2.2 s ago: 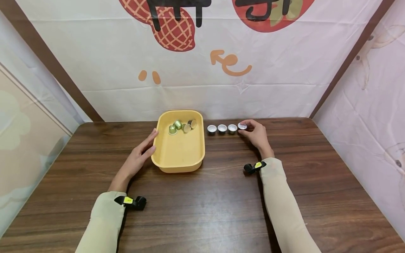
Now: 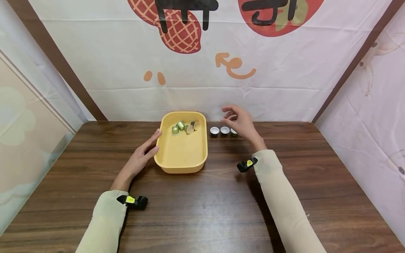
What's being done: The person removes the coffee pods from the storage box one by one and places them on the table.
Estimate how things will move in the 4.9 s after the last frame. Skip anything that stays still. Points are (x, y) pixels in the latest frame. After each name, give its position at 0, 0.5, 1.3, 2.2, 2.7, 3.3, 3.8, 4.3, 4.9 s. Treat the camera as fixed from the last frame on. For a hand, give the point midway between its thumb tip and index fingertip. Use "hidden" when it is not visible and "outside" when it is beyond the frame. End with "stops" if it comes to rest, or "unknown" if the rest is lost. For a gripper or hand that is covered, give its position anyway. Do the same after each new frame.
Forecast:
dark coffee pod with silver lid: (189, 129) (189, 129) (189, 129) (185, 131) (184, 134) (184, 136) (183, 135) (186, 126) (207, 117)
right hand: (214, 115) (189, 117) (178, 127) (178, 130) (174, 133) (175, 140) (173, 138) (176, 129) (197, 118)

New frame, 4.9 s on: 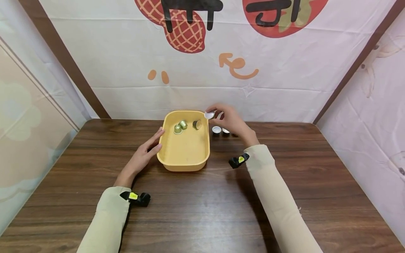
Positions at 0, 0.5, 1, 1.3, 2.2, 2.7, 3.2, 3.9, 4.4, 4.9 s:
dark coffee pod with silver lid: (209, 116) (234, 116) (249, 117) (258, 119) (248, 131) (227, 136) (220, 140) stops
right hand: (200, 117) (224, 116) (239, 117) (247, 119) (238, 131) (216, 137) (210, 141) stops

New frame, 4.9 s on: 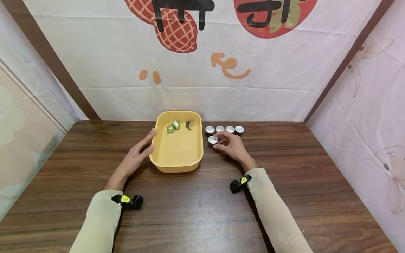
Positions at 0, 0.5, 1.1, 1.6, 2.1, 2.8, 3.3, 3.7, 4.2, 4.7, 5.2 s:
dark coffee pod with silver lid: (189, 124) (189, 124) (189, 124) (189, 124) (189, 124) (187, 132) (181, 134) (183, 134) (183, 135) (185, 131) (194, 124)
right hand: (206, 142) (208, 140) (196, 127) (180, 129) (177, 129) (174, 131) (171, 136) (172, 138) (174, 139) (173, 135) (183, 127)

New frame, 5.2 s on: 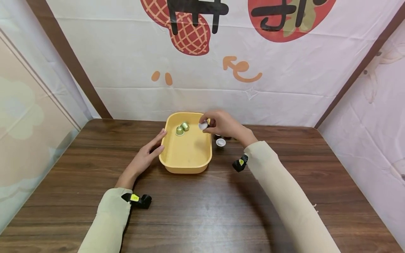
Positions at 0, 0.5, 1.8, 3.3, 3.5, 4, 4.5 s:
dark coffee pod with silver lid: (204, 126) (221, 129) (233, 140) (232, 143) stops
right hand: (193, 128) (210, 130) (222, 141) (221, 144) (223, 142) (225, 136) (206, 126)

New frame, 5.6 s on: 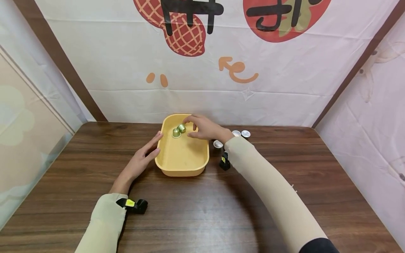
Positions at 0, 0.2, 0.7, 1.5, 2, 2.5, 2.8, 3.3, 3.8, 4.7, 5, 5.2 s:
green coffee pod with silver lid: (182, 129) (182, 129) (182, 128) (185, 132) (185, 137) (185, 138) (184, 136) (189, 128) (202, 122) (234, 130) (238, 134) (242, 137)
right hand: (177, 129) (175, 129) (173, 129) (177, 132) (176, 139) (176, 141) (175, 139) (178, 131) (191, 125) (223, 131) (227, 133) (230, 136)

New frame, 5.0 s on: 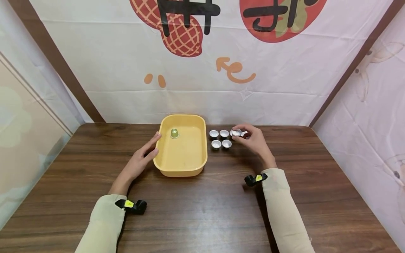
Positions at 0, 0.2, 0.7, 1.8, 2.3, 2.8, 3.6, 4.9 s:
green coffee pod with silver lid: (236, 134) (239, 137) (237, 143) stops
right hand: (225, 133) (228, 136) (226, 144) (229, 145) (230, 139) (215, 132) (183, 140) (167, 140)

